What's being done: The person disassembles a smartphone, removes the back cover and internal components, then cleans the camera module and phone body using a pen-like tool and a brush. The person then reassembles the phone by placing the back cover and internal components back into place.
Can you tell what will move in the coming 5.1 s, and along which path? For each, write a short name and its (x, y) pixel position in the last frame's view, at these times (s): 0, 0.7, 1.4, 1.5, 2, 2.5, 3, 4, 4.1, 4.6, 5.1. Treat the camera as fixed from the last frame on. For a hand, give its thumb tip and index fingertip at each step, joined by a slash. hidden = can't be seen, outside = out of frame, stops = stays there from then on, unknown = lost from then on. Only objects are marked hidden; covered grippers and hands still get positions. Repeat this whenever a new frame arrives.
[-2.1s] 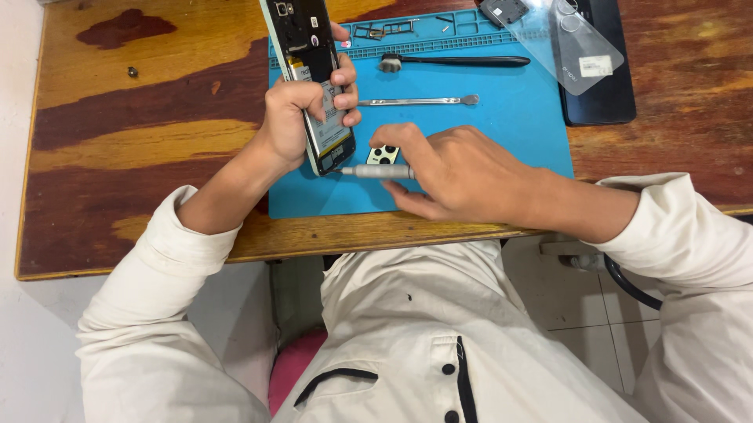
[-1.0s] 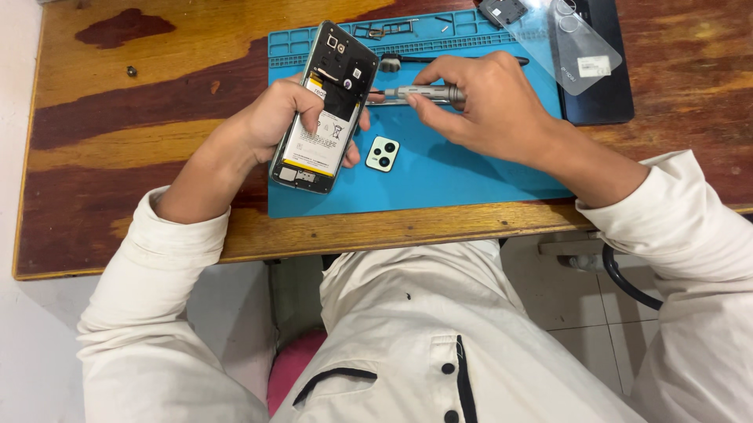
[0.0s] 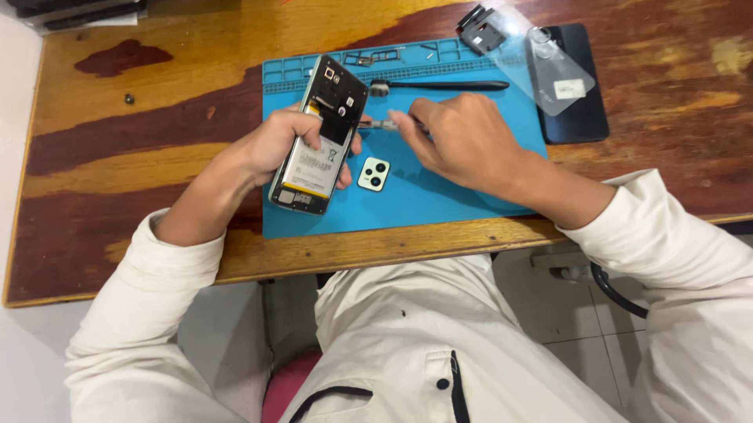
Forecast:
silver precision screwdriver: (402, 126) (410, 126) (409, 126) (409, 123) (416, 111) (420, 103) (420, 114) (419, 110) (419, 109) (419, 108) (422, 91)
right hand: (394, 124)/(425, 132) (390, 146)/(405, 98) (392, 132)/(404, 96) (398, 138)/(405, 96) (404, 120)/(421, 112) (405, 108)/(424, 106) (409, 122)/(423, 103) (408, 128)/(423, 79) (410, 116)/(424, 76) (413, 128)/(423, 81) (417, 110)/(426, 89)

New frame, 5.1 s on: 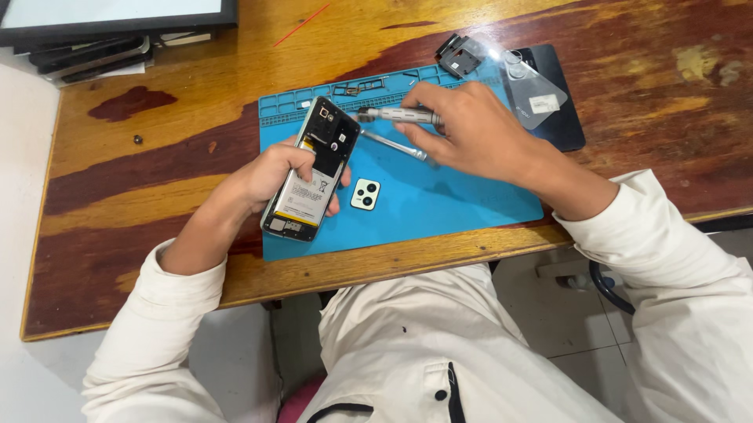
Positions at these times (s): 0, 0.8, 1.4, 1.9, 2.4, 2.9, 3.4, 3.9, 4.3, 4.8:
left hand: (308, 172)/(349, 154) (311, 177)/(349, 151) (312, 180)/(350, 155) stops
right hand: (402, 133)/(409, 113) (388, 125)/(399, 117) (389, 138)/(398, 96) (393, 134)/(404, 89) (391, 131)/(398, 96) (397, 129)/(405, 110) (387, 129)/(398, 119) (392, 138)/(402, 109) (394, 146)/(406, 106) (393, 134)/(403, 81)

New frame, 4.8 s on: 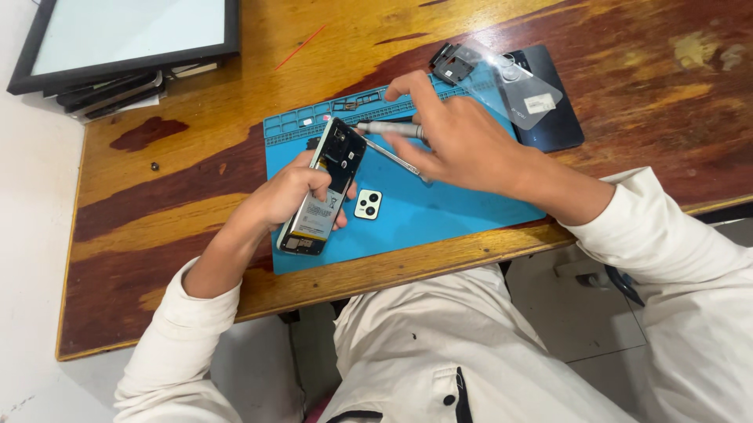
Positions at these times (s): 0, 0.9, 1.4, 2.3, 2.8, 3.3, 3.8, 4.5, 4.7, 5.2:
silver precision screwdriver: (398, 128) (381, 150) stops
left hand: (322, 194)/(347, 171) (319, 192)/(357, 137) (320, 193)/(358, 137) (324, 191)/(362, 145) (324, 192)/(352, 169) (326, 192)/(353, 166) (324, 190)/(357, 168) (322, 188)/(359, 153) stops
right hand: (390, 144)/(395, 93) (377, 162)/(385, 152) (375, 165)/(383, 153) (375, 166)/(388, 157) (374, 181)/(376, 146) (375, 176)/(386, 149) (376, 176)/(376, 131) (378, 182)/(376, 131) (377, 173)/(376, 129) (377, 180)/(379, 140)

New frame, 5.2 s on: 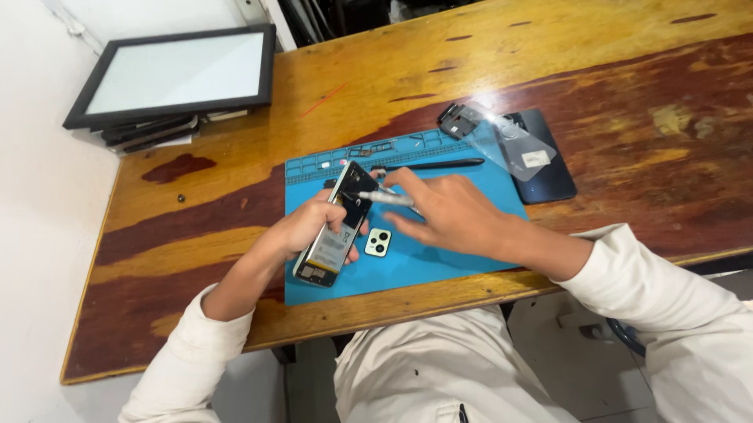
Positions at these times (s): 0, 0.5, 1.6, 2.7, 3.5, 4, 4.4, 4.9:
opened smartphone with exposed battery: (335, 223) (336, 223) (329, 219) (329, 219) (327, 220) (330, 209) (336, 208) (340, 210)
silver precision screwdriver: (391, 199) (391, 199) (415, 174) (419, 188) (424, 183) (415, 165) (403, 173) (385, 184)
thin metal pry tool: (400, 194) (400, 194) (400, 194) (400, 194) (400, 194) (400, 194) (392, 196) (394, 173)
left hand: (336, 226)/(369, 191) (337, 227)/(368, 203) (327, 221)/(363, 168) (328, 221)/(354, 210) (329, 210)/(355, 215) (336, 218)/(358, 188) (345, 215)/(369, 178) (342, 224)/(364, 195)
right hand: (388, 220)/(391, 184) (386, 214)/(391, 184) (404, 182)/(414, 179) (425, 202)/(426, 189) (427, 193)/(426, 180) (438, 166)/(436, 147) (418, 196)/(417, 183) (432, 169)/(427, 157)

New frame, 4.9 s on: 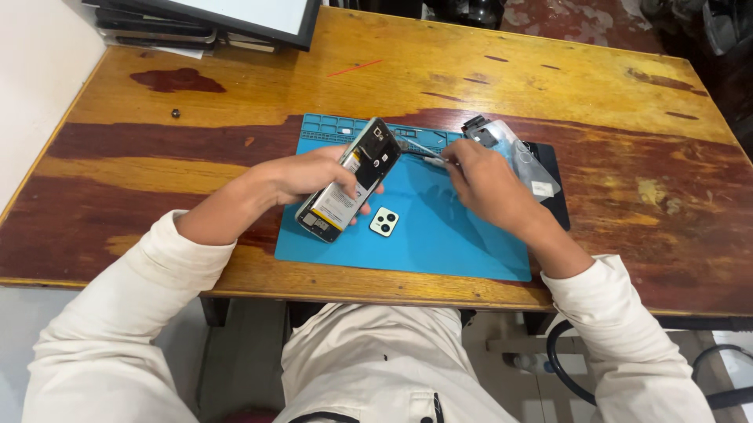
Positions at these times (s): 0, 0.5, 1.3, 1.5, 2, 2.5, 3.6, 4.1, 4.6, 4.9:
opened smartphone with exposed battery: (349, 180) (348, 171) (359, 193) (358, 193) (357, 178) (357, 184) (353, 188) stops
thin metal pry tool: (439, 157) (436, 170) (425, 196) (436, 160) (451, 164) (471, 184) (468, 147) (475, 146) stops
left hand: (349, 194)/(375, 173) (351, 184)/(387, 157) (360, 209)/(395, 185) (356, 206)/(388, 184) (372, 171)/(393, 160) (371, 190)/(393, 161) (371, 183)/(388, 174) (371, 186)/(387, 179) (375, 179)/(390, 180) (373, 177)/(389, 180)
right hand: (449, 169)/(449, 156) (425, 175)/(425, 162) (410, 194)/(411, 171) (432, 170)/(435, 146) (446, 187)/(426, 162) (437, 179)/(418, 155) (452, 141)/(432, 145) (456, 140)/(433, 148) (461, 138)/(440, 149) (462, 129)/(433, 144)

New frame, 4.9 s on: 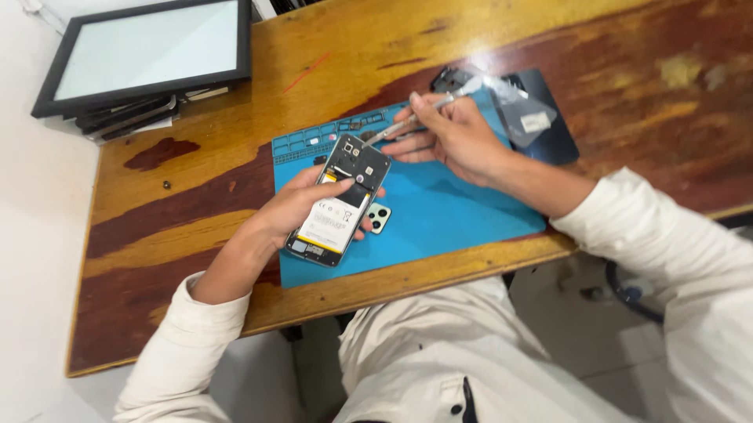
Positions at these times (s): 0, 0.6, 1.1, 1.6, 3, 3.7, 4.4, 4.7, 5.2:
opened smartphone with exposed battery: (339, 200) (337, 204) (341, 211) (343, 214) (322, 190) (329, 187) (319, 169) (309, 166) (276, 144)
thin metal pry tool: (424, 113) (420, 147) (397, 185) (385, 190) (398, 160) (405, 125) (406, 125) (403, 136) (403, 142)
left hand: (348, 180)/(370, 174) (346, 183)/(366, 178) (354, 199)/(373, 187) (352, 201)/(378, 193) (323, 178)/(347, 168) (338, 193)/(355, 156) (332, 175)/(337, 161) (325, 164)/(334, 168) (291, 149)/(296, 128)
right hand: (420, 96)/(400, 121) (395, 152)/(390, 147) (384, 170)/(379, 156) (390, 172)/(387, 159) (401, 167)/(388, 154) (410, 130)/(402, 119) (412, 131)/(403, 122) (407, 143)/(399, 137) (410, 147)/(400, 141)

